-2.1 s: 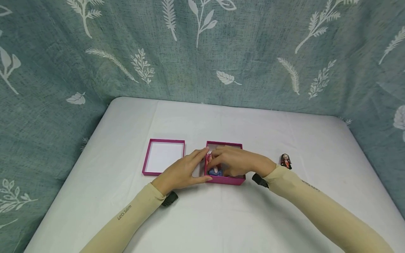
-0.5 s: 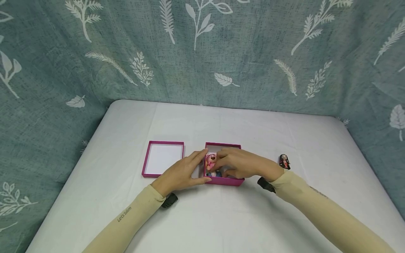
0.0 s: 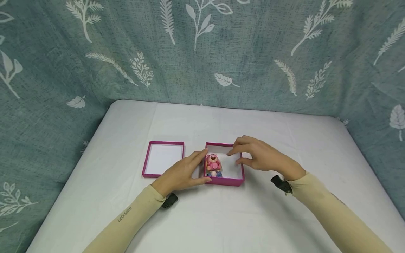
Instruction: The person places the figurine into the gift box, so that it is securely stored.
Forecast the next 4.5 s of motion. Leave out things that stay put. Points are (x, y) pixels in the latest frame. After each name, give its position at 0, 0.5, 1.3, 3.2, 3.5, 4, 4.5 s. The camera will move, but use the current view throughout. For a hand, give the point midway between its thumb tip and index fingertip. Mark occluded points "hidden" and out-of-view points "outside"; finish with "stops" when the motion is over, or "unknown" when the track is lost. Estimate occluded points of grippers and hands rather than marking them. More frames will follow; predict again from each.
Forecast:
right hand: (236, 160) (263, 151) (272, 159) (283, 159) stops

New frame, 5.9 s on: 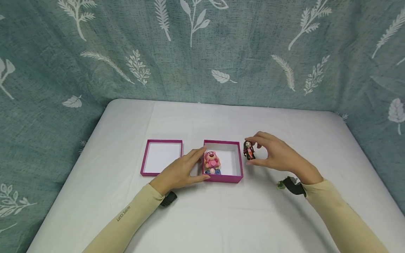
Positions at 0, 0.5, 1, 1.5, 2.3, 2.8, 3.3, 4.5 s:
black-haired girl figurine: (249, 150) (230, 154) (228, 158) (228, 155) (227, 155) (226, 157) stops
right hand: (250, 152) (232, 155) (229, 159) (230, 157) (229, 156) (228, 157) stops

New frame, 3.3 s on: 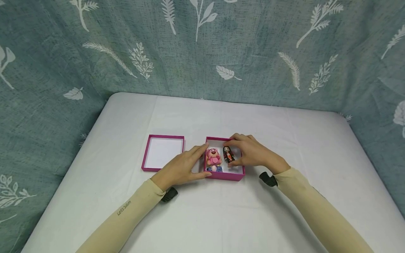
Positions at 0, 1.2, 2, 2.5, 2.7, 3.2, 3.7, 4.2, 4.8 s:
right hand: (229, 156) (228, 157) (227, 157) (227, 158) (227, 157) (232, 153) (239, 149) (258, 153) (284, 161)

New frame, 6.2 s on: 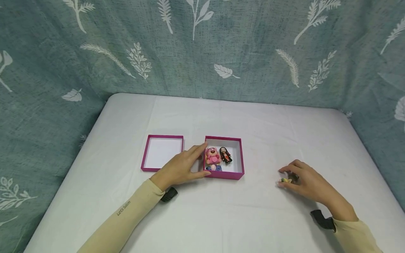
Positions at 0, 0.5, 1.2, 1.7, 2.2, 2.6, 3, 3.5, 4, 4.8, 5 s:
green and yellow figurine with gray top: (288, 180) (290, 179) (289, 179) (290, 180) (287, 180) (287, 181) (287, 181) (286, 181) (285, 173) (261, 158) (252, 155)
right hand: (281, 178) (285, 175) (293, 177) (289, 178) (287, 181) (284, 181) (285, 181) (286, 180) (283, 172) (261, 159) (253, 156)

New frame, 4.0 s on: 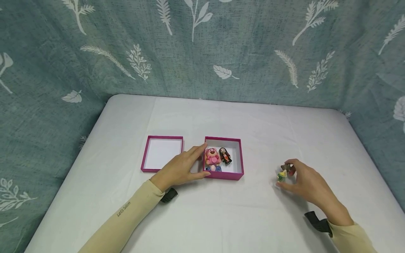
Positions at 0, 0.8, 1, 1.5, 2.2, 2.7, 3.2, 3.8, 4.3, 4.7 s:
green and yellow figurine with gray top: (285, 173) (260, 159) (252, 155) (234, 155) (234, 158) (232, 158) (228, 161) (228, 164) stops
right hand: (283, 172) (260, 160) (252, 157) (237, 157) (236, 159) (234, 159) (232, 160) (231, 162) (231, 162) (228, 164)

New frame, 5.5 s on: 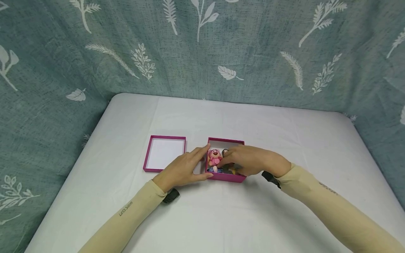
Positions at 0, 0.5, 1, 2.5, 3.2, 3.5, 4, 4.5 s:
left hand: (215, 159) (215, 159) (215, 159) (200, 148) (164, 151) (162, 151) (160, 151) unknown
right hand: (230, 168) (231, 168) (231, 168) (226, 161) (192, 161) (190, 164) (190, 161) (187, 161)

